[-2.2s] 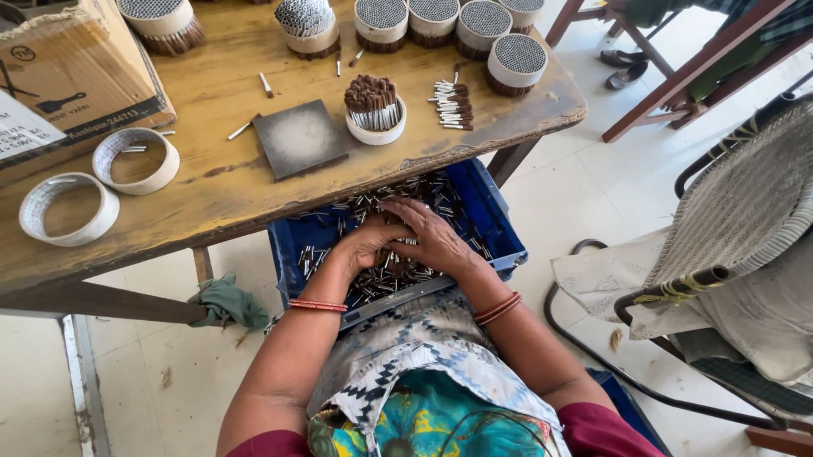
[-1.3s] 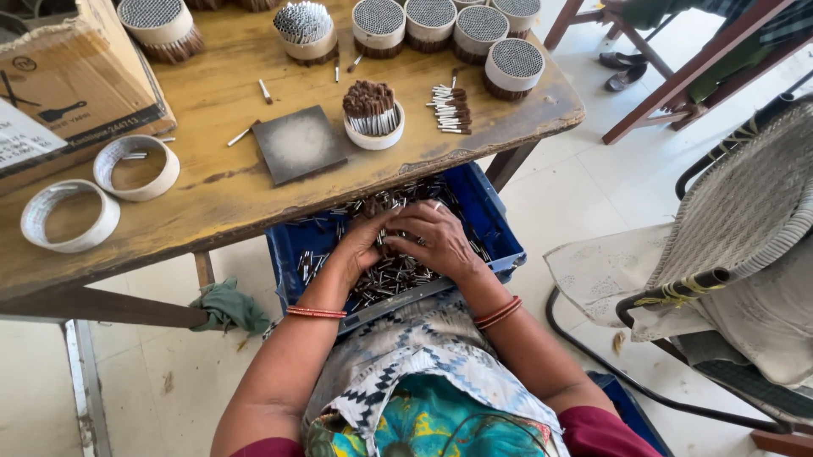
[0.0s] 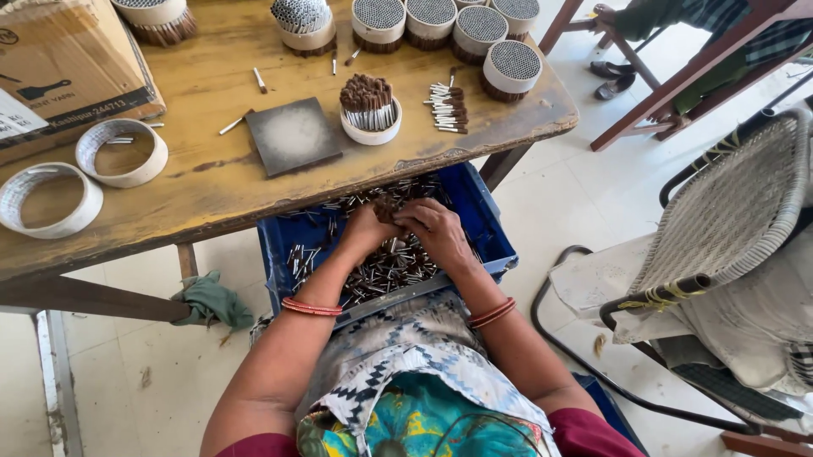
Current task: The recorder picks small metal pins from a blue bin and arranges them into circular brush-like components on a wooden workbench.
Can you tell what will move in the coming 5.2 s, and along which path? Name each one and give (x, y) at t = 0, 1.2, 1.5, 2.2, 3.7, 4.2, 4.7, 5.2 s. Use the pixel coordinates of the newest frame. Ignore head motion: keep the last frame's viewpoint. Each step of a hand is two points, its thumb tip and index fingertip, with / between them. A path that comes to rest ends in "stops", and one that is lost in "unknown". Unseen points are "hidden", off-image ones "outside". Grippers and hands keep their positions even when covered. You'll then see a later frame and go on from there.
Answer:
left hand: (406, 232)/(401, 215) (405, 223)/(401, 207) (402, 219)/(406, 206) (406, 229)/(400, 211) (407, 225)/(405, 214) (412, 227)/(405, 212) (394, 199)/(399, 200) (407, 228)/(409, 208)
right hand: (404, 221)/(399, 212) (406, 220)/(400, 208) (383, 244)/(387, 201) (398, 227)/(389, 213) (405, 223)/(401, 211) (411, 208)/(418, 181) (409, 221)/(402, 210) (385, 247)/(397, 185)

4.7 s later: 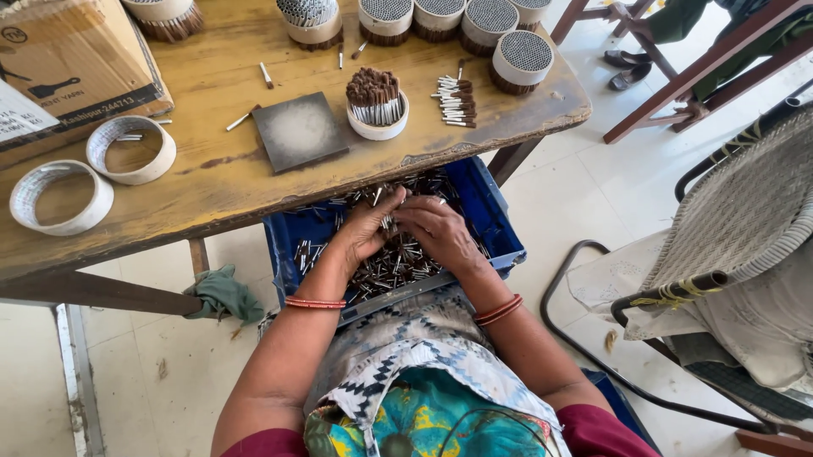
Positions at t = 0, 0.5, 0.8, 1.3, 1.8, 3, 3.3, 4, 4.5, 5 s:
left hand: (398, 194)/(404, 194) (411, 223)/(414, 203) (412, 224)/(408, 205) (408, 212)/(408, 203) (396, 190)/(391, 181) (399, 200)/(402, 193) (410, 224)/(412, 215) (408, 225)/(404, 204) (407, 213)/(408, 198) (403, 213)/(407, 204)
right hand: (414, 217)/(407, 205) (389, 243)/(402, 180) (409, 217)/(404, 199) (409, 220)/(402, 211) (410, 222)/(398, 205) (400, 224)/(400, 200) (394, 246)/(386, 200) (403, 221)/(400, 203) (406, 219)/(403, 205) (400, 226)/(399, 215)

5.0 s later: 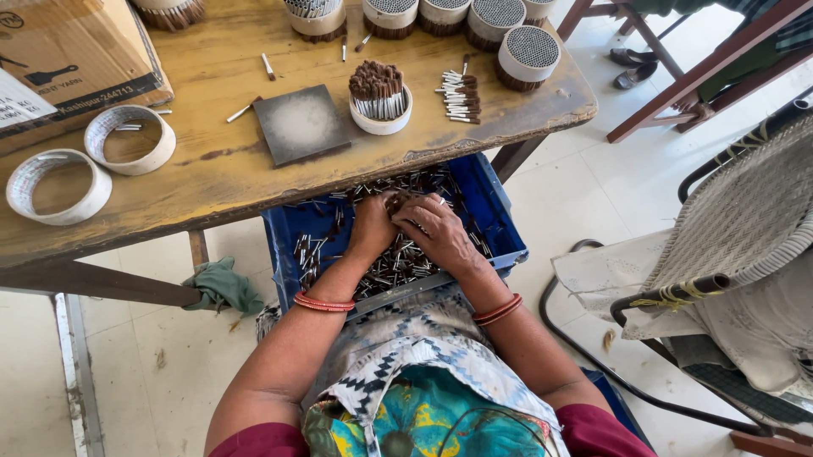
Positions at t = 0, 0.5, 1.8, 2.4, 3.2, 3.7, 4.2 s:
bundle of metal brush pins with brown bristles: (395, 204) (392, 201) (406, 211) (394, 206) (415, 215) (395, 219) (392, 211)
left hand: (402, 210)/(406, 201) (404, 205)/(406, 202) (423, 220)/(426, 204) (401, 211)/(405, 200) (430, 231)/(428, 188) (408, 212)/(413, 205) (394, 195)/(396, 182)
right hand: (399, 224)/(398, 213) (399, 227)/(396, 215) (423, 200)/(420, 194) (401, 227)/(395, 217) (426, 195)/(423, 194) (387, 237)/(395, 186) (392, 239)/(381, 233)

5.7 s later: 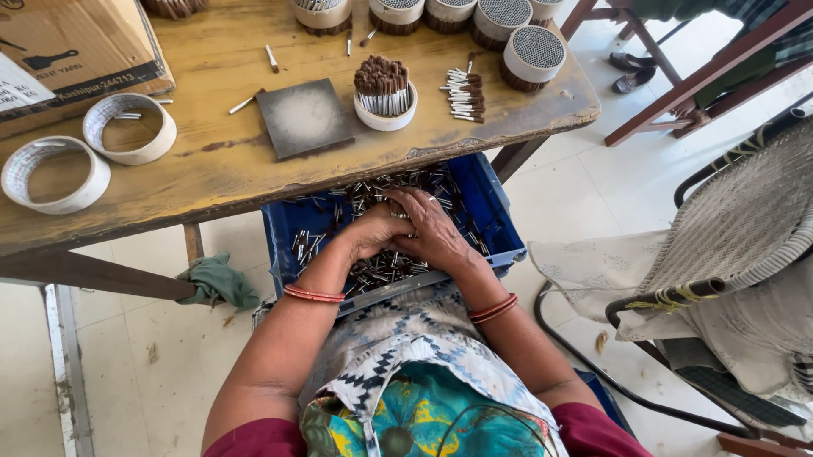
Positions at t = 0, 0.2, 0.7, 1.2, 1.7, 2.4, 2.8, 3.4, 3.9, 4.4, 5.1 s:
bundle of metal brush pins with brown bristles: (396, 212) (393, 206) (409, 207) (413, 208) (400, 206) (398, 212) (403, 205) (395, 200) stops
left hand: (416, 230)/(422, 213) (398, 201)/(401, 197) (421, 214)/(409, 172) (429, 221)/(420, 171) (409, 213)/(411, 203) (418, 231)/(419, 215) (414, 214)/(407, 187) (414, 217)/(406, 198) (418, 214)/(420, 199) (414, 207)/(413, 192) (403, 209)/(405, 203)
right hand: (391, 244)/(387, 190) (389, 231)/(387, 202) (419, 195)/(413, 190) (417, 201)/(416, 194) (402, 217)/(401, 194) (396, 245)/(388, 195) (413, 210)/(414, 193) (414, 212)/(412, 200) (412, 209)/(414, 188) (420, 201)/(420, 172) (396, 228)/(394, 216)

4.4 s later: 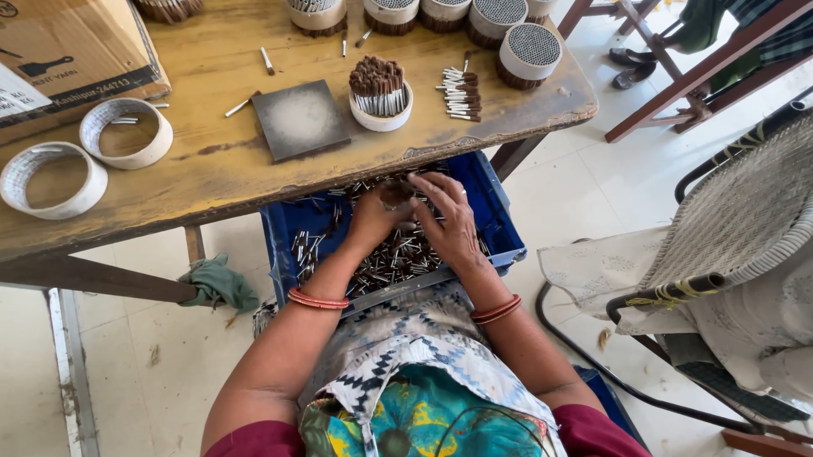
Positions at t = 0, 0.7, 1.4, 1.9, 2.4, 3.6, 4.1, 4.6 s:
bundle of metal brush pins with brown bristles: (395, 197) (395, 200) (394, 205) (399, 205) (410, 212) (394, 199) (399, 198) (401, 211)
left hand: (412, 206)/(410, 191) (401, 208)/(403, 202) (415, 203)/(418, 187) (420, 220)/(417, 207) (419, 222)/(418, 172) (412, 198)/(414, 187) (419, 209)/(420, 195) (421, 228)/(421, 212)
right hand: (417, 199)/(417, 171) (393, 227)/(391, 215) (393, 232)/(402, 193) (403, 238)/(385, 188) (415, 210)/(414, 198) (438, 195)/(437, 192) (431, 199)/(430, 186) (399, 244)/(393, 190)

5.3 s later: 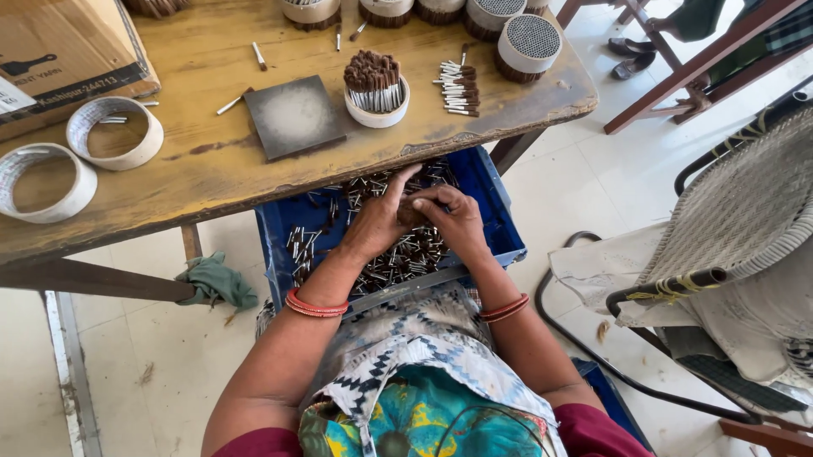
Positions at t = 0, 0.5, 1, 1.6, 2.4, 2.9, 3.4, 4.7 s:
bundle of metal brush pins with brown bristles: (412, 211) (395, 200) (417, 209) (448, 193) (369, 94) (388, 95) stops
pile of loose metal brush pins: (404, 253) (404, 253) (404, 253) (404, 253) (404, 253) (404, 253) (412, 227) (392, 232)
left hand: (423, 217)/(415, 165) (403, 195)/(406, 188) (426, 233)/(418, 179) (396, 200)/(384, 177) (394, 141)/(328, 26) (386, 152)/(321, 45) (411, 259)/(408, 254) (380, 259)/(360, 189)
right hand: (413, 205)/(413, 195) (410, 210)/(414, 198) (400, 236)/(415, 175) (443, 152)/(437, 176) (375, 116)/(366, 108) (361, 122)/(357, 30) (459, 274)/(444, 277) (389, 224)/(387, 191)

